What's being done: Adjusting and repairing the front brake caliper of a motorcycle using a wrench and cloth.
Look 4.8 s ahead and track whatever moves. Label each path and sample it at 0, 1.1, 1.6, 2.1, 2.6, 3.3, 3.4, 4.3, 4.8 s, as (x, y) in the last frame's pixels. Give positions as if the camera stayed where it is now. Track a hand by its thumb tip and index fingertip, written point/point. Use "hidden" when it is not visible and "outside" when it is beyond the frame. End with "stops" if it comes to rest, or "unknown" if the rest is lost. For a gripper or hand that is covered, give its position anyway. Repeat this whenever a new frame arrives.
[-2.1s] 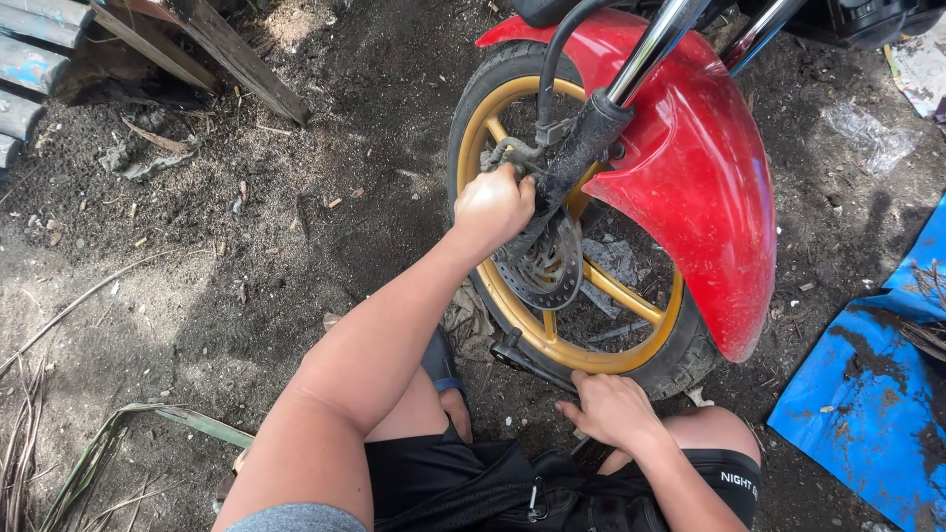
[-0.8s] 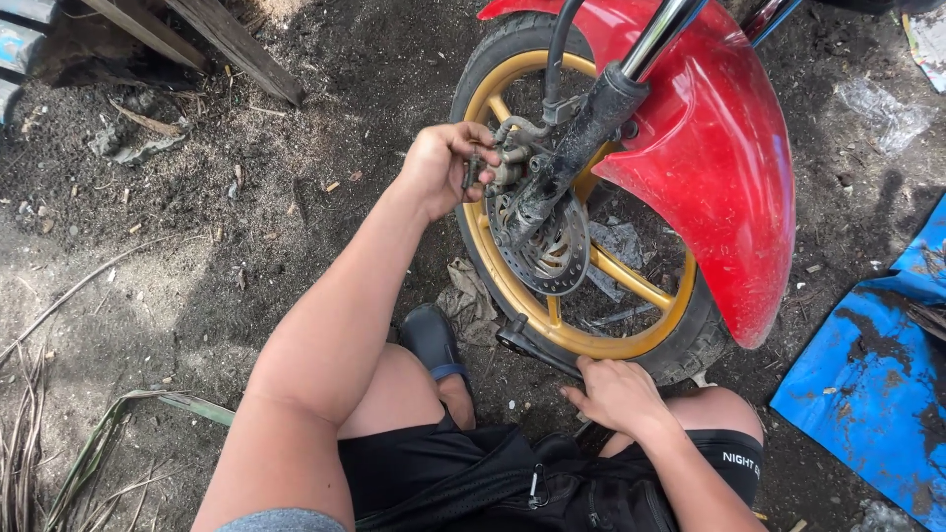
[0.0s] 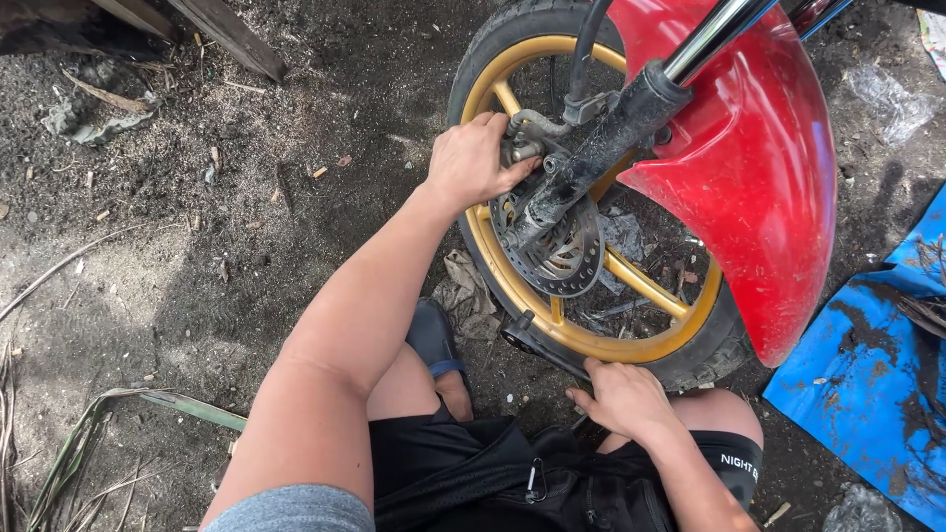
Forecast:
black ratchet wrench: (559, 359) (561, 357) (563, 356) (557, 358) (539, 345) (563, 329) (562, 337) (489, 205) (480, 192)
left hand: (537, 159)/(501, 136) (537, 164)/(495, 152) (539, 164)/(493, 150) (536, 164)/(495, 142) (456, 107)/(458, 104) (501, 197)/(483, 194) (500, 195)/(482, 192) (501, 198)/(500, 195) (486, 173)/(486, 147)
right hand: (571, 392)/(597, 384) (571, 390)/(597, 384) (572, 389)/(597, 383) (572, 388)/(595, 387) (566, 375)/(567, 362) (582, 357)/(578, 337) (583, 363)/(580, 344) (473, 220)/(489, 226) (458, 199)/(488, 181)

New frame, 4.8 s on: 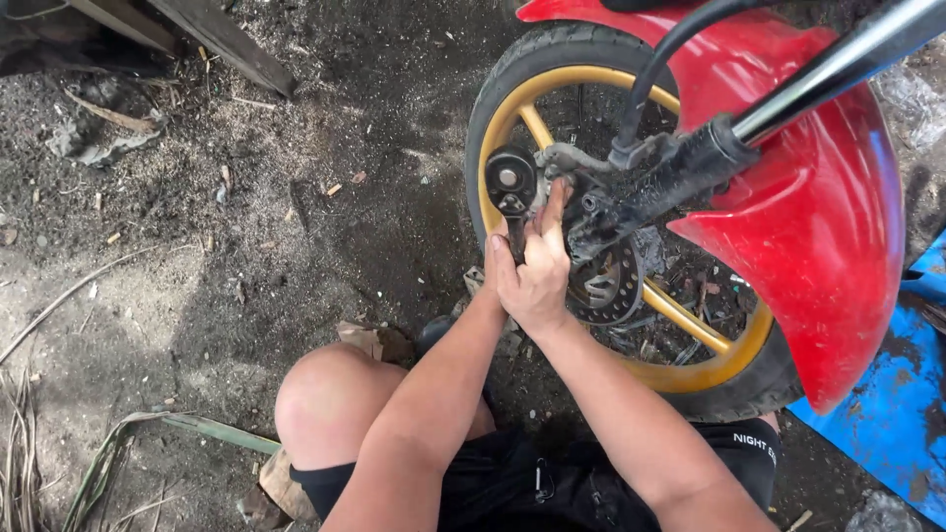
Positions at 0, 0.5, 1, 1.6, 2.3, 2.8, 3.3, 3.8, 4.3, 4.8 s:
black ratchet wrench: (516, 226) (510, 229) (532, 220) (527, 218) (513, 216) (522, 216) (516, 221) (530, 222) (537, 235) (545, 223)
left hand: (521, 204)/(522, 178) (521, 204)/(517, 192) (528, 224)/(527, 231) (532, 222)/(527, 230) (516, 217)/(524, 188) (550, 227)/(548, 215) (526, 226)/(556, 179) (534, 216)/(534, 205) (536, 205)/(530, 209) (549, 209)/(541, 207)
right hand: (494, 235)/(523, 213) (495, 239)/(518, 216) (508, 235)/(520, 232) (504, 231)/(520, 219) (496, 232)/(516, 218) (504, 232)/(518, 224) (501, 238)/(517, 230) (506, 228)/(523, 213) (516, 247)/(523, 222) (524, 238)/(534, 228)

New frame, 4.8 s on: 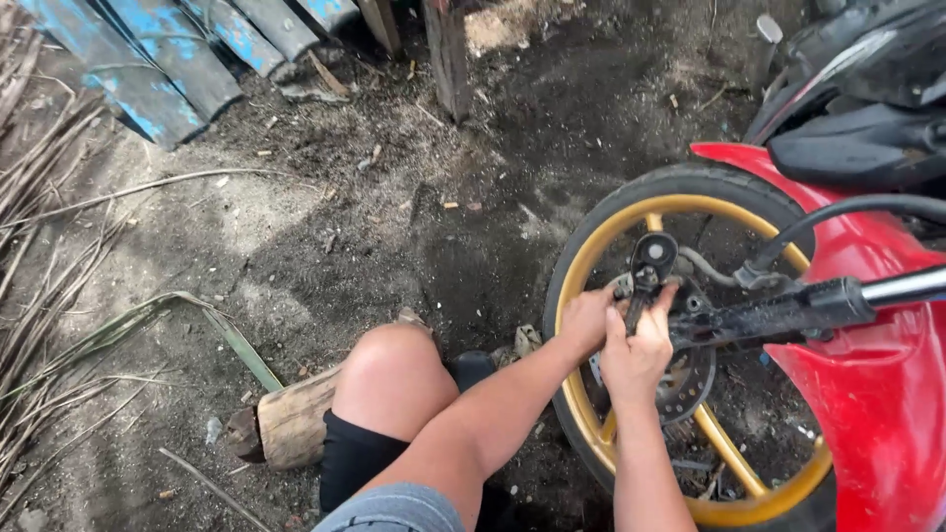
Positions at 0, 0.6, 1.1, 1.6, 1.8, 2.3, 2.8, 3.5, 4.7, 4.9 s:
black ratchet wrench: (636, 306) (602, 351) (557, 317) outside outside hidden hidden hidden outside outside
left hand: (628, 304)/(618, 300) (534, 330)/(539, 333) (412, 245)/(422, 241) outside outside outside outside (458, 35)/(475, 15) (499, 229)/(499, 224) (495, 210)/(493, 208)
right hand: (613, 309)/(622, 306) (585, 358)/(590, 365) (535, 316)/(575, 324) outside outside outside outside outside (532, 239)/(526, 246) (521, 205)/(518, 211)

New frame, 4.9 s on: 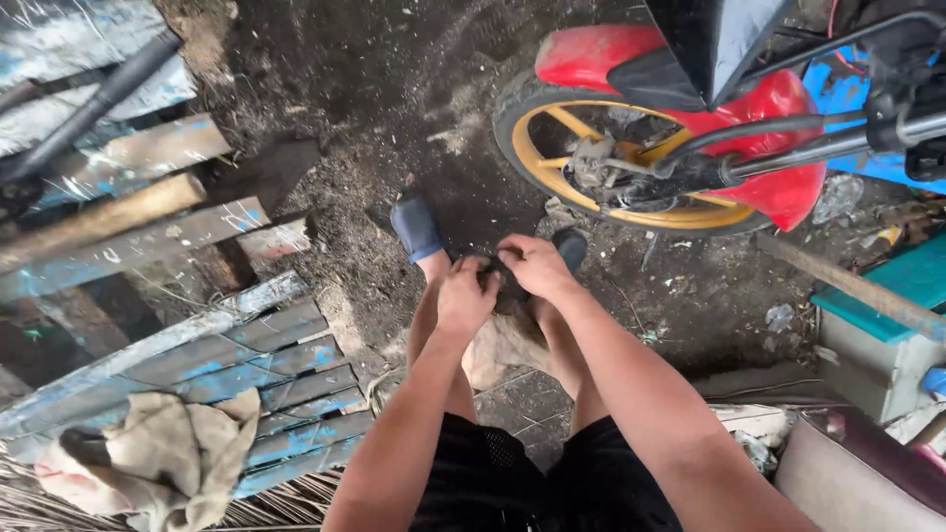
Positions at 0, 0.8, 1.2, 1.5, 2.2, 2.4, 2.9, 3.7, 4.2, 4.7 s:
grey metal brake caliper: (591, 163) (591, 163) (598, 167) (595, 167) (600, 139) (592, 131) (591, 134) stops
left hand: (495, 274)/(486, 265) (537, 178)/(528, 148) (593, 192)/(587, 152) (601, 192)/(587, 159) (627, 192)/(616, 135) (617, 177)/(616, 134) stops
right hand: (501, 253)/(496, 246) (543, 237)/(541, 231) (555, 220)/(543, 199) (565, 203)/(560, 200) (571, 178)/(562, 184) (564, 168)/(557, 173) (564, 171)/(565, 178) (556, 175)/(568, 180) (554, 179)/(563, 178) (557, 190)/(569, 186)

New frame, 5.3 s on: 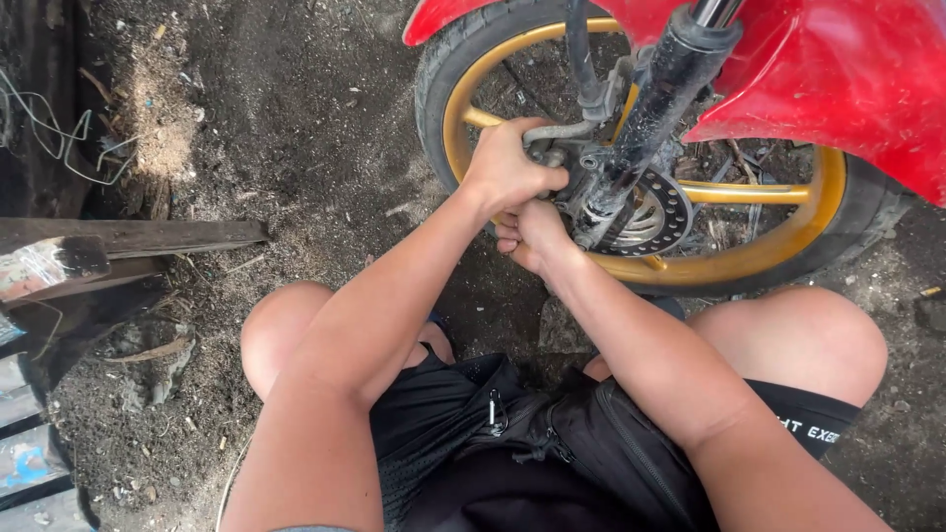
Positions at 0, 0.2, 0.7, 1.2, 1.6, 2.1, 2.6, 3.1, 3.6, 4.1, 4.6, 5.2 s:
grey metal brake caliper: (553, 158) (549, 156) (533, 164) (532, 168) (526, 146) (529, 142) (526, 142) (531, 145) (537, 151) (539, 173) stops
left hand: (568, 182)/(561, 132) (569, 178)/(561, 130) (514, 119)/(539, 108) (483, 125)/(541, 110) (521, 165)/(535, 129) (523, 149)/(526, 152) (497, 141)/(513, 141) (503, 144)/(523, 124) (510, 154)/(535, 146) (509, 152)/(528, 138) (514, 138)/(533, 128) (502, 102)/(537, 122)
right hand: (500, 207)/(510, 202) (496, 210)/(510, 203) (496, 208)/(512, 207) (489, 249)/(517, 258) (469, 189)/(496, 198) (458, 191)/(504, 198) (448, 191)/(497, 194) (437, 197)/(477, 182) (457, 183)/(496, 189) (495, 237)/(520, 239) (466, 272)/(483, 276) (496, 222)/(507, 220)

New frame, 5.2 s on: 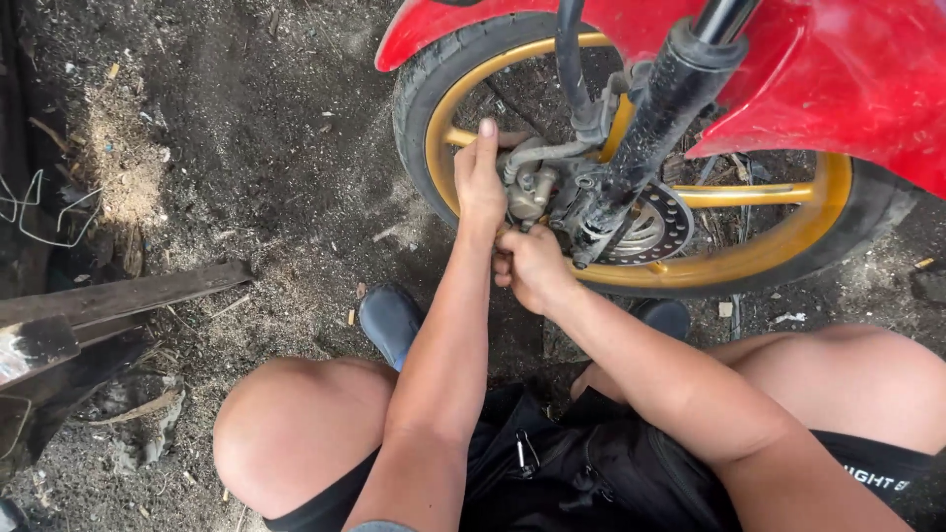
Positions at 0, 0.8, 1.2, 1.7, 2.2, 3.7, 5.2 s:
left hand: (489, 120)/(526, 136) (519, 119)/(528, 135) (498, 113)/(535, 136) (477, 137)/(502, 148) (492, 162)/(494, 159) (512, 127)/(544, 127) (503, 147)/(526, 132)
right hand: (493, 243)/(504, 240) (504, 249)/(501, 239) (485, 235)/(495, 225) (484, 327)/(488, 320) (576, 388)/(571, 381) (483, 237)/(513, 233) (488, 239)/(513, 234)

